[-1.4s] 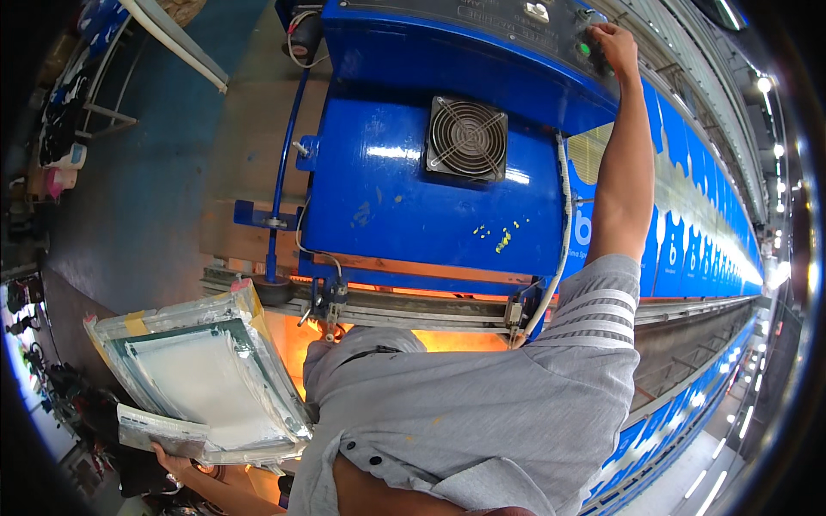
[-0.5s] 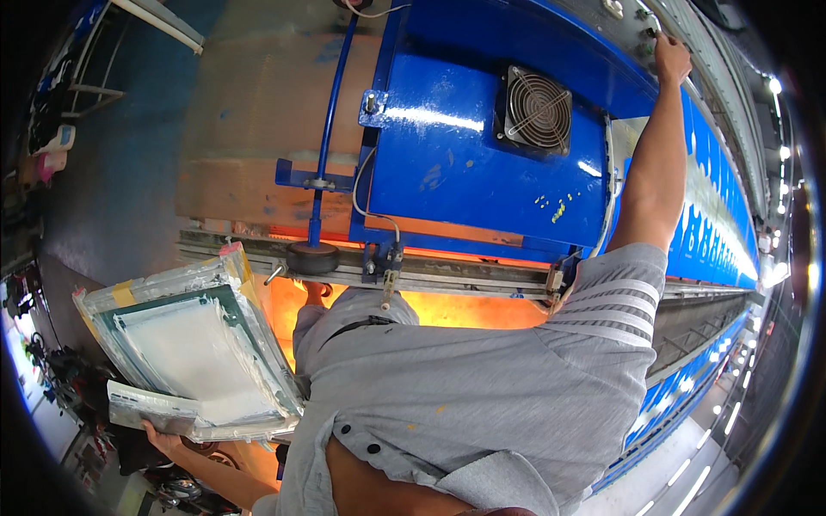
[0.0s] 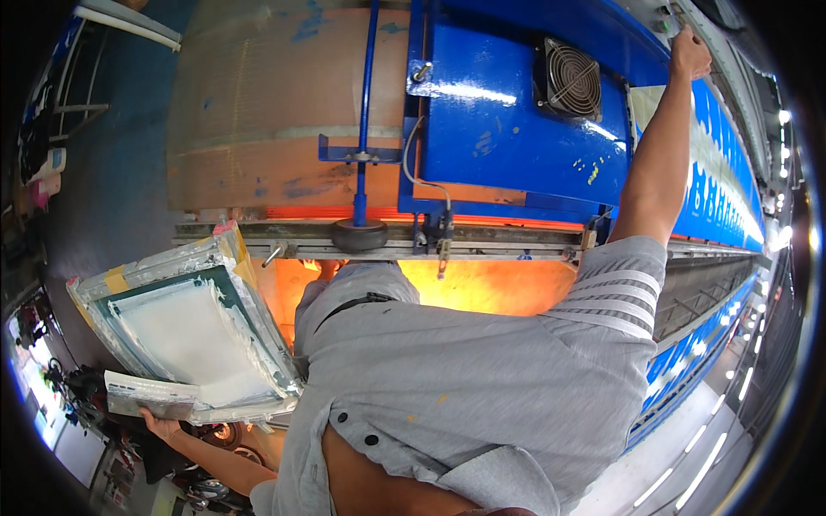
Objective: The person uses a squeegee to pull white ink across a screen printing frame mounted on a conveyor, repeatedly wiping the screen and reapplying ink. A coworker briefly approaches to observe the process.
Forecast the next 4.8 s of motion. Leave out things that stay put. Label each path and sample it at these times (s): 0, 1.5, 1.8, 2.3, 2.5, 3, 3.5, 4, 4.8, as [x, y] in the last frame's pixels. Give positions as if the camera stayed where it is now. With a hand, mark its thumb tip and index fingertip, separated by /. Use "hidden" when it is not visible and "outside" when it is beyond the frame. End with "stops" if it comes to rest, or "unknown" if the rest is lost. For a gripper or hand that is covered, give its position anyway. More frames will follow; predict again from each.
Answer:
screen printing frame: [185, 333] [125, 296] [104, 269] [80, 173] [91, 141] [105, 76] [146, 4] outside outside
squeegee with white ink: [150, 397] [99, 344] [81, 312] [57, 204] [62, 160] [99, 68] outside outside outside
left hand: [136, 407]/[139, 392] [91, 344]/[97, 340] [78, 301]/[84, 299] [70, 186]/[77, 185] [78, 152]/[87, 151] [99, 74]/[107, 75] outside/[143, 1] outside outside
right hand: [686, 26]/[690, 32] [195, 176]/[200, 177] [139, 185]/[144, 183] [214, 194]/[217, 199] [197, 194]/[195, 203] [205, 90]/[209, 97] [218, 52]/[220, 59] outside outside

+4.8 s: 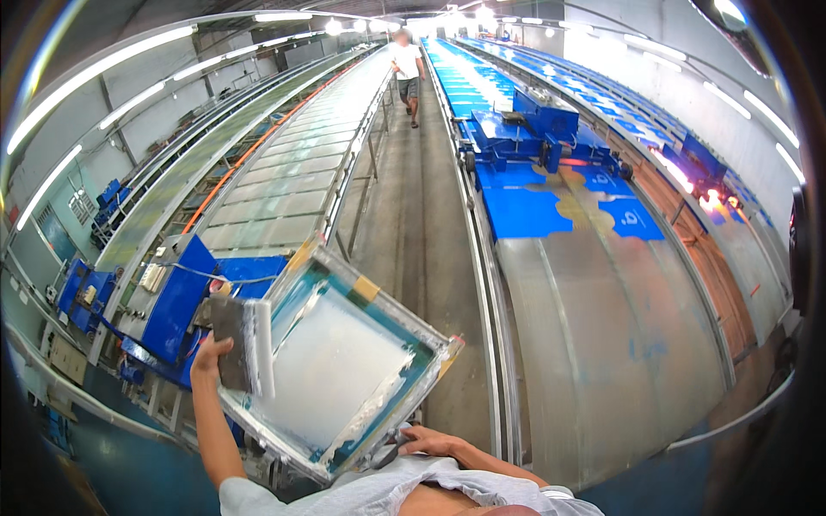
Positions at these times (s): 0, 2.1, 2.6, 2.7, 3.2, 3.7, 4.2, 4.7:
screen printing frame: [336, 368] [480, 186] stops
squeegee with white ink: [241, 344] [437, 185] stops
left hand: [230, 343]/[230, 322] [430, 181]/[439, 185] [433, 181]/[439, 184] [431, 181]/[437, 183] [432, 182]/[439, 186] [431, 179]/[439, 181] [432, 181]/[439, 183] [429, 184]/[435, 187]
right hand: [399, 449]/[394, 438] [535, 208]/[541, 208] [539, 212]/[544, 212] stops

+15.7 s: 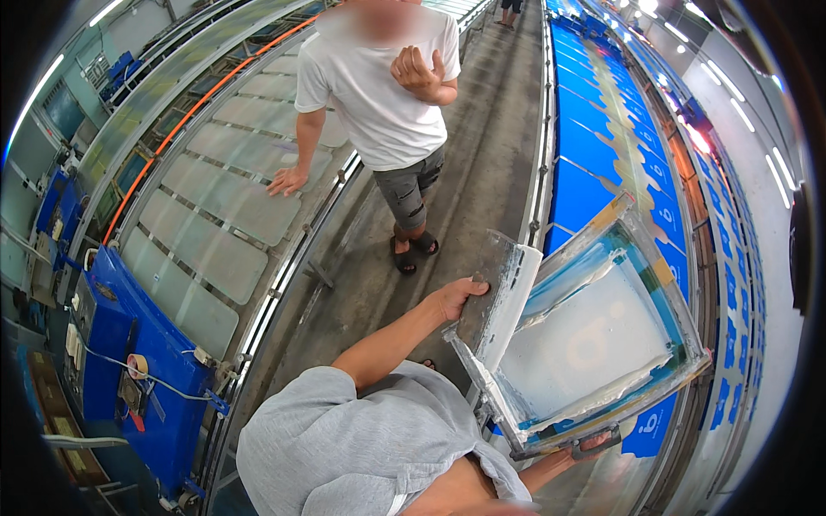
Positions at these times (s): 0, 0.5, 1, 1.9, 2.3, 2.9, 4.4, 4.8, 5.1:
screen printing frame: [587, 338] [587, 334] [587, 340] [592, 341] [592, 343] [591, 342] [594, 343] [589, 334] [609, 361]
squeegee with white ink: [499, 299] [490, 302] [491, 300] [486, 298] [486, 298] [490, 293] [491, 292] [488, 282] [511, 279]
left hand: [482, 285]/[500, 287] [477, 283]/[493, 285] [477, 285]/[497, 283] [474, 284]/[498, 279] [474, 281]/[497, 279] [483, 280]/[514, 272] [486, 276]/[518, 266] [485, 271]/[520, 261] [510, 259]/[506, 281]

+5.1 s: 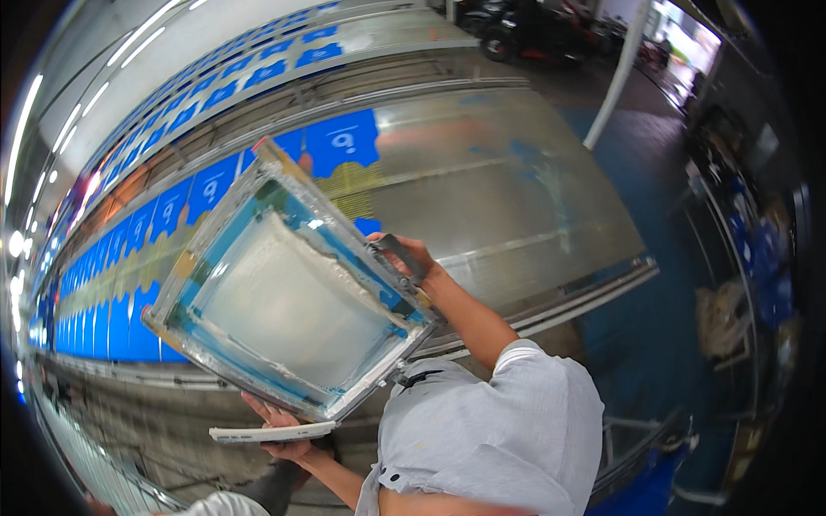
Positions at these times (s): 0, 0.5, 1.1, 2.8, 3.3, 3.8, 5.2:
screen printing frame: [287, 297] [290, 292] [290, 300] [315, 288] [310, 294] [290, 293] [326, 295]
squeegee with white ink: [272, 432] [269, 432] [265, 431] [300, 388] [294, 387] [266, 381] [227, 398]
right hand: [392, 234]/[366, 241] [394, 237]/[369, 242] [391, 236]/[362, 241] [405, 205]/[395, 201] [358, 247]/[351, 244] [363, 237]/[358, 233] [385, 269]/[376, 273]

